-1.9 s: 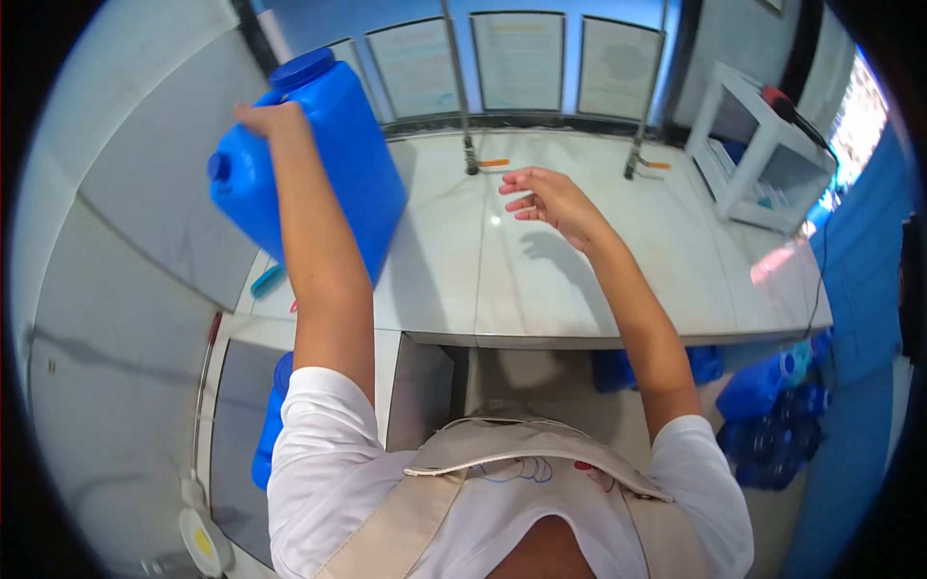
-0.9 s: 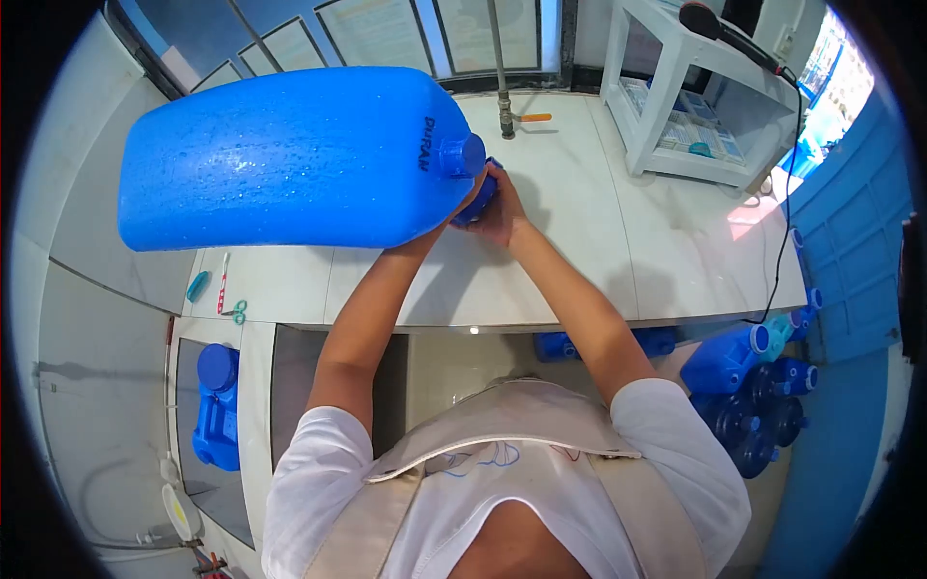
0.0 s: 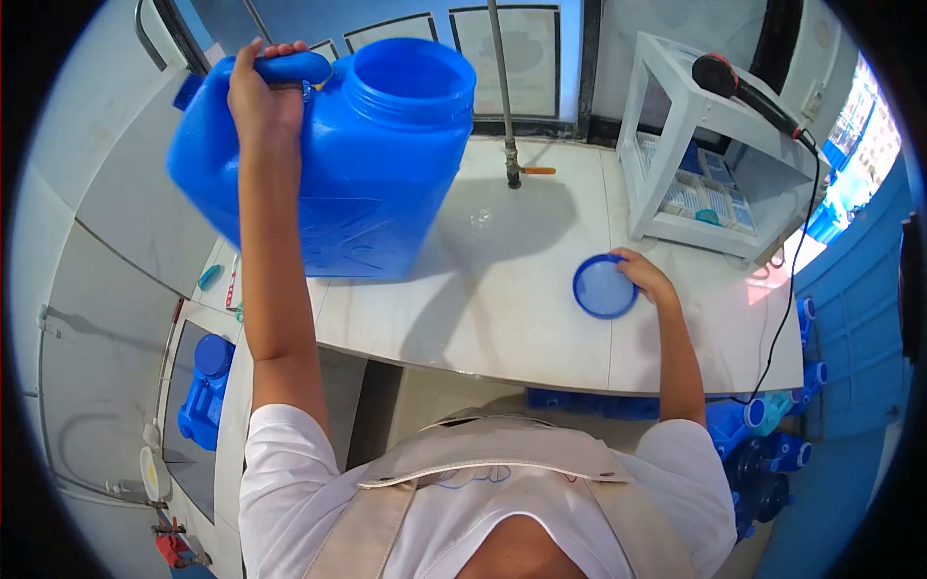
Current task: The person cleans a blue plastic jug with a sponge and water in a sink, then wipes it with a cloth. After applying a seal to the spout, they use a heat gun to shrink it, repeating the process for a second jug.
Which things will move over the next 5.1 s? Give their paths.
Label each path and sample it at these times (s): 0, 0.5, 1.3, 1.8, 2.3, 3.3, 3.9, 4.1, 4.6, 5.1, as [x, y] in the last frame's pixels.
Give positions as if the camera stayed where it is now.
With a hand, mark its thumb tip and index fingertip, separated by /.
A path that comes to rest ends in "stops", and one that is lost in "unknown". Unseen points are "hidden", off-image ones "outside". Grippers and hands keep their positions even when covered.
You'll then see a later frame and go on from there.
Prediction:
blue plastic jug: [336, 162] [483, 163] [502, 157] [487, 157] stops
large blue jug cap: [213, 355] [213, 355] [213, 355] [213, 355] [213, 355] [172, 358] [186, 344] [190, 340] [195, 342] [200, 368]
small blue spout cap: hidden hidden hidden hidden hidden [156, 425] [170, 422] [176, 425] [178, 429] [153, 415]
left hand: [255, 40]/[266, 51] [412, 15]/[439, 27] [419, 18]/[450, 26] [336, 57]/[377, 70] [186, 368]/[190, 361] [157, 387]/[156, 388] [170, 377]/[169, 378] [170, 382]/[169, 386] [178, 385]/[175, 386] [175, 398]/[172, 393]
right hand: [618, 269]/[610, 262] [550, 157]/[537, 159] [552, 147]/[538, 150] [568, 155]/[558, 156] [314, 358]/[319, 361] [138, 374]/[139, 378] [133, 360]/[141, 358] [163, 364]/[167, 339] [170, 368]/[168, 345] [178, 390]/[169, 383]

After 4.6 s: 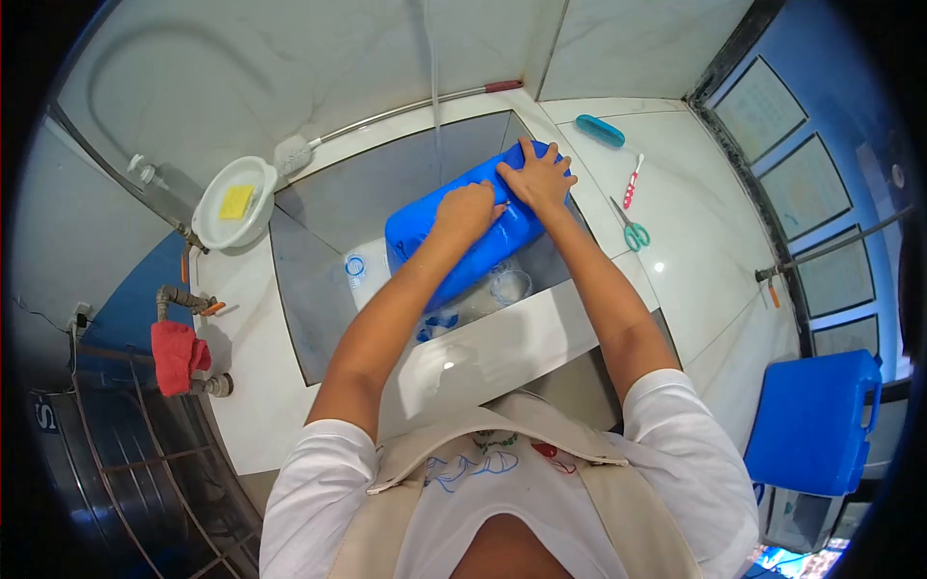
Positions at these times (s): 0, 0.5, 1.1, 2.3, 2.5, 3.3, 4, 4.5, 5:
blue plastic jug: [466, 234] [467, 236] [483, 238] [492, 259] [494, 260] [505, 257] [517, 258] [509, 246] [461, 228]
large blue jug cap: [533, 164] [528, 211] [554, 205] [428, 130] [420, 137] [428, 163] [579, 163] [573, 167] [573, 167]
small blue spout cap: [407, 239] [389, 180] [410, 210] [440, 286] [445, 287] [446, 284] [576, 153] [599, 166] hidden
translucent inner lid: hidden hidden hidden hidden hidden hidden [570, 238] [566, 242] [583, 152]
left hand: [506, 210]/[486, 196] [469, 210]/[465, 194] [502, 218]/[494, 203] [467, 289]/[452, 273] [471, 281]/[448, 275] [463, 286]/[436, 263] [582, 163]/[570, 143] [552, 265]/[540, 248] [468, 211]/[451, 197]
right hand: [506, 168]/[531, 139] [518, 231]/[499, 194] [523, 218]/[520, 202] [443, 159]/[438, 153] [439, 164]/[432, 157] [436, 135]/[430, 141] [584, 200]/[576, 189] [586, 215]/[582, 204] [611, 134]/[610, 131]

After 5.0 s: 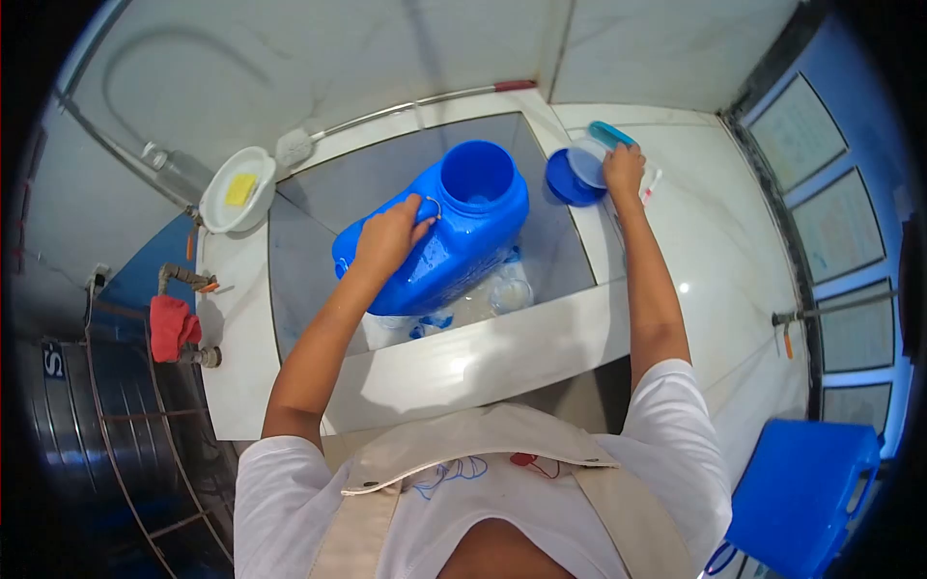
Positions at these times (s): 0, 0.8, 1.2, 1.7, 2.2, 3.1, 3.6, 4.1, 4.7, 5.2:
blue plastic jug: [435, 236] [418, 217] [361, 258] [346, 265] [356, 267] [364, 263] [368, 257] [372, 252] stops
yellow sponge: [240, 190] [240, 190] [240, 190] [264, 155] [317, 210] [345, 257] [334, 198] [355, 194] [352, 160] [365, 155]
left hand: [435, 221]/[419, 206] [421, 153]/[414, 158] [320, 232]/[318, 247] [302, 265]/[307, 279] [296, 261]/[307, 282] [297, 260]/[307, 281] [293, 251]/[310, 266] [315, 220]/[306, 202] [332, 221]/[313, 191] [338, 226]/[321, 185]
right hand: [617, 145]/[618, 141] [401, 102]/[398, 109] [246, 186]/[252, 174] [259, 164]/[258, 148] [313, 229]/[310, 208] [346, 268]/[339, 249] [328, 213]/[331, 190] [355, 202]/[358, 189] [351, 155]/[355, 152] [349, 155]/[369, 148]

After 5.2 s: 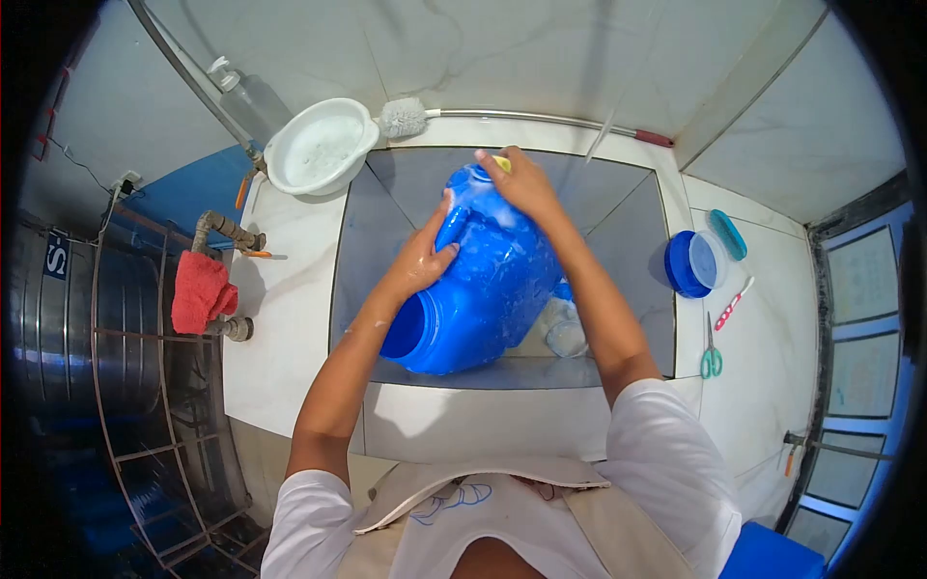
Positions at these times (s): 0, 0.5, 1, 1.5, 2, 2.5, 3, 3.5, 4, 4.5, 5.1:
blue plastic jug: [475, 275] [475, 283] [476, 283] [479, 280] [463, 264] [472, 280] [472, 283] [474, 277] [478, 276] [484, 260] [500, 278]
yellow sponge: [500, 165] [537, 202] [549, 218] [559, 223] [489, 238] [520, 262] [544, 282] [563, 297] [562, 286] [560, 273] [604, 232]
left hand: [455, 247]/[447, 190] [465, 270]/[487, 213] [474, 273]/[513, 224] [463, 267]/[478, 212] [424, 212]/[405, 189] [404, 219]/[386, 202] [392, 217]/[375, 206] [391, 208]/[382, 197] [393, 208]/[390, 197] [407, 209]/[405, 197] [506, 232]/[491, 231]
right hand: [489, 163]/[510, 161] [549, 233]/[522, 205] [570, 260]/[551, 241] [555, 222]/[559, 208] [482, 250]/[498, 225] [556, 301]/[562, 306] [567, 322]/[562, 315] [572, 307]/[568, 301] [560, 306]/[557, 306] [569, 277]/[563, 271] [607, 262]/[622, 245]

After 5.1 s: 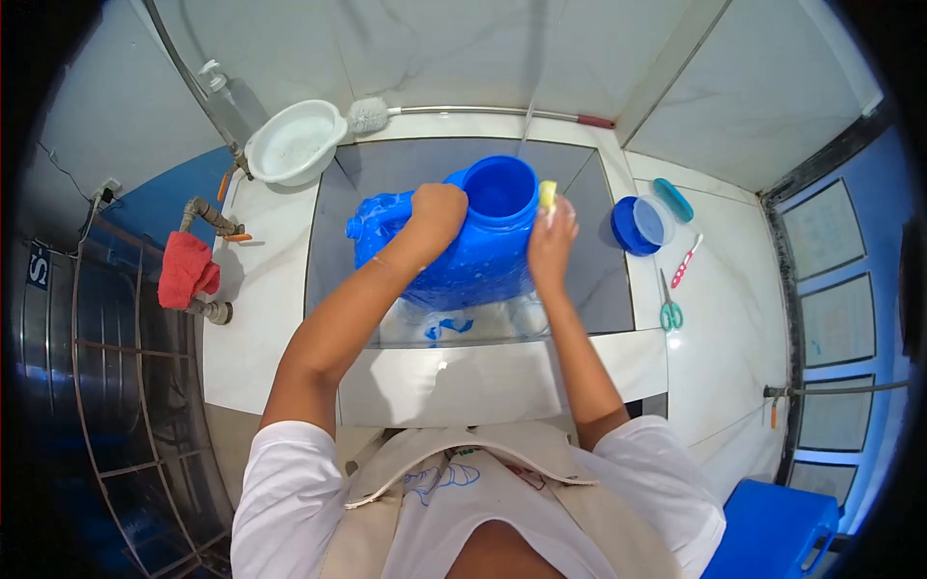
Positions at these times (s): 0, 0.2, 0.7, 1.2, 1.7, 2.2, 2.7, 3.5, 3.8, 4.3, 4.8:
blue plastic jug: [456, 239] [456, 240] [479, 243] [463, 246] [459, 234] [461, 239] [490, 222] [520, 209] [520, 210] [485, 225] [455, 235]
yellow sponge: [547, 197] [542, 180] [564, 151] [365, 114] [294, 139] stops
left hand: [458, 197]/[446, 199] [445, 215]/[439, 214] [489, 216]/[467, 206] [487, 212]/[478, 200] [471, 192]/[452, 192] [458, 194]/[438, 198] [505, 179]/[490, 164] [558, 142]/[557, 131] [557, 151]/[555, 129] [497, 190]/[479, 176] [419, 203]/[404, 204]
right hand: [548, 212]/[560, 198] [543, 192]/[547, 183] [557, 155]/[564, 149] [342, 125]/[354, 113] [515, 110]/[509, 115] [518, 102]/[506, 107] [519, 109]/[506, 116] [532, 109]/[520, 118] [527, 113]/[521, 121] [522, 115]/[517, 121] [523, 131]/[518, 139]

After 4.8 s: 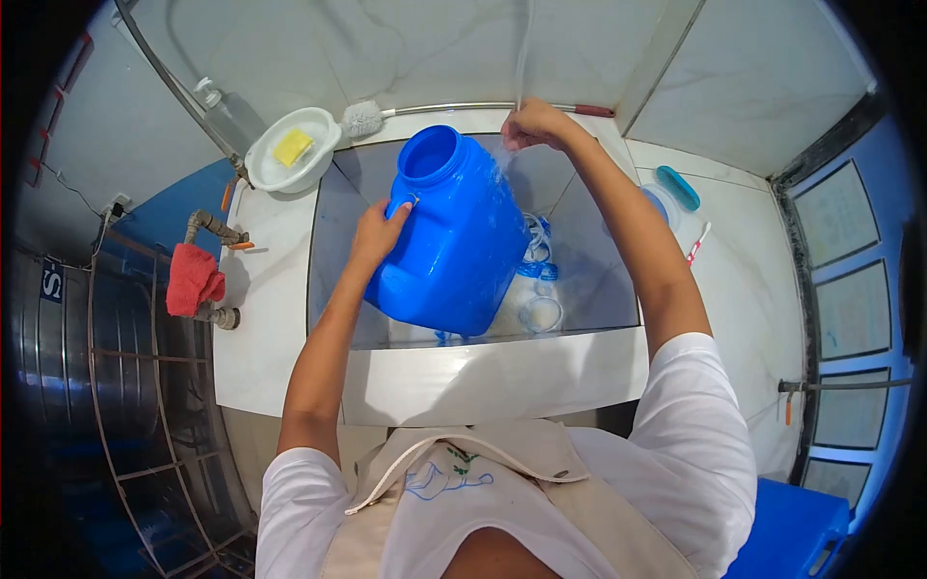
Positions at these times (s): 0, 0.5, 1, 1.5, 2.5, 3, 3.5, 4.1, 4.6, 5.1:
blue plastic jug: [449, 234] [482, 219] [494, 218] [490, 224] [479, 231] [426, 194] [367, 168] [398, 162] [398, 185] [390, 199]
left hand: [410, 204]/[397, 206] [488, 164]/[475, 149] [505, 170]/[502, 149] [520, 161]/[497, 177] [494, 158]/[488, 174] [342, 245]/[356, 251] [222, 258]/[258, 246] [267, 256]/[293, 248] [248, 269]/[275, 256] [256, 282]/[284, 273]
right hand: [511, 125]/[506, 134] [497, 99]/[485, 101] [509, 109]/[508, 116] [496, 93]/[495, 100] [495, 177]/[497, 141] [473, 100]/[473, 64] [476, 39]/[504, 43] [484, 41]/[512, 45] [481, 50]/[506, 56] [470, 69]/[499, 69]

